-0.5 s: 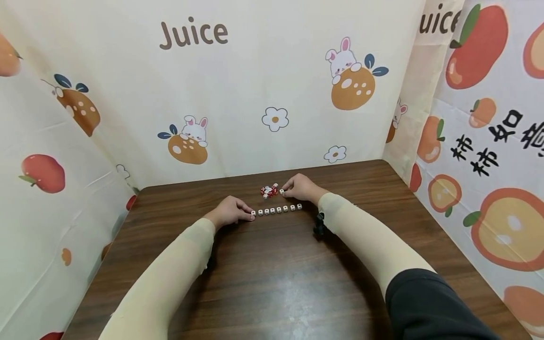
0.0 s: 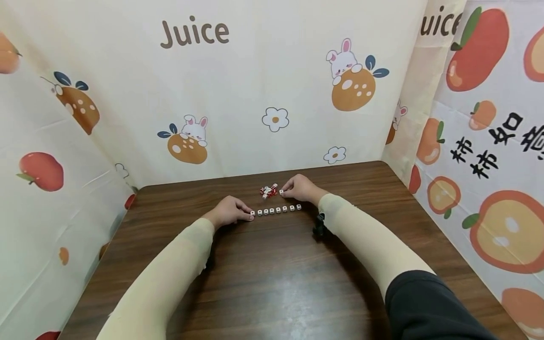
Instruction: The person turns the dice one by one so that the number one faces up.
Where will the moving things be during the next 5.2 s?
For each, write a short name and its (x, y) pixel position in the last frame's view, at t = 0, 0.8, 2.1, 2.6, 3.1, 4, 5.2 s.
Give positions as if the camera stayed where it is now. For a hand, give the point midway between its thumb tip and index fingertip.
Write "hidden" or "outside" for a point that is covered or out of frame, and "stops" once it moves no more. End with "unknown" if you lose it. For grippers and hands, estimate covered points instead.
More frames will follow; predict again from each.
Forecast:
white die: (281, 192) (294, 190) (305, 206) stops
right hand: (282, 195) (295, 194) (308, 209) (308, 210) (308, 210) (305, 201) (280, 188)

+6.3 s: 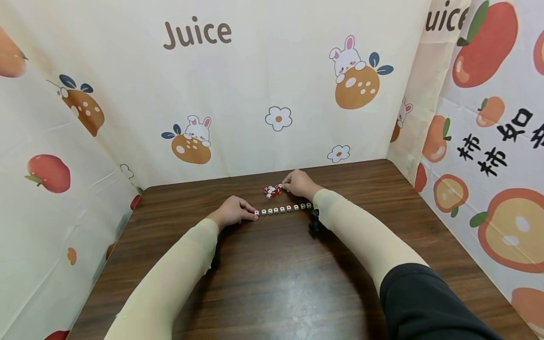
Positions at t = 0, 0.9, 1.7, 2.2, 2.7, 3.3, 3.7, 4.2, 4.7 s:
white die: (280, 185) (282, 185) (292, 187) (300, 188) (303, 189) (300, 189) (286, 192) (267, 199) (264, 202)
right hand: (282, 187) (282, 188) (293, 191) (300, 192) (303, 193) (301, 194) (286, 196) (266, 203) (264, 206)

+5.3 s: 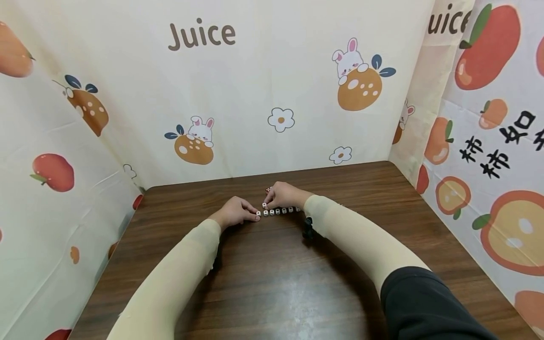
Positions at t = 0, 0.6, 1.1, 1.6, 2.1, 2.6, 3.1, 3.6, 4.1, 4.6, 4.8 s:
right hand: (263, 208) (272, 192) (282, 185) (278, 186) (278, 186) (279, 187) (282, 189) (287, 188) stops

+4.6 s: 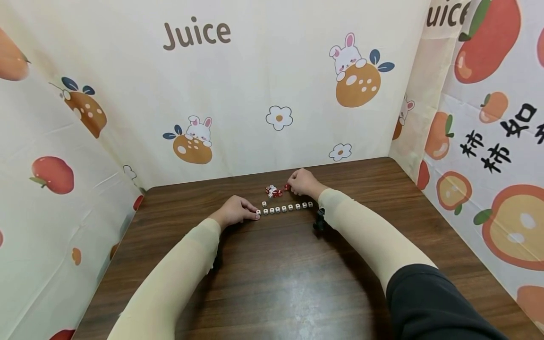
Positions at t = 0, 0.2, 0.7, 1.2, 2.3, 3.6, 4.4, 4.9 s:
red die: (286, 187) (286, 187) (286, 187) (282, 189) (272, 201) stops
right hand: (289, 184) (288, 187) (287, 190) (283, 194) (272, 205) (276, 199) (278, 191) (280, 191)

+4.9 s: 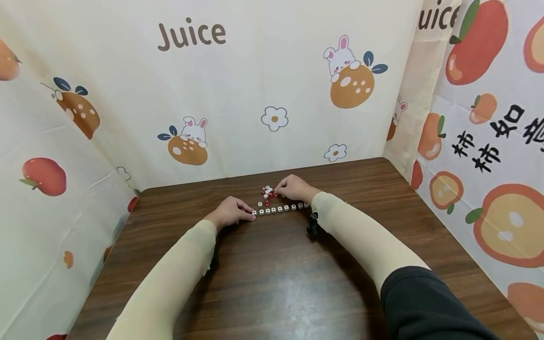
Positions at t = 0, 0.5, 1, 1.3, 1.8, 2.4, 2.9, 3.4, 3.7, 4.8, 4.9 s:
right hand: (276, 192) (278, 192) (274, 194) (274, 196) (277, 199) stops

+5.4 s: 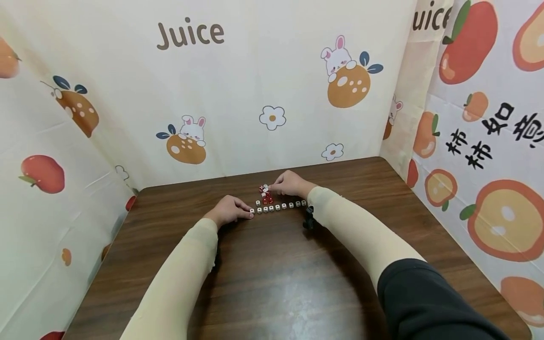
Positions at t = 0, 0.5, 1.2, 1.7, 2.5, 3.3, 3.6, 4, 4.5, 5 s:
red die: (268, 193) (267, 192) (272, 192) (275, 192) (278, 193) (279, 193) (279, 196) stops
right hand: (271, 192) (269, 195) (272, 195) (275, 192) (282, 193) (280, 198) (279, 200) stops

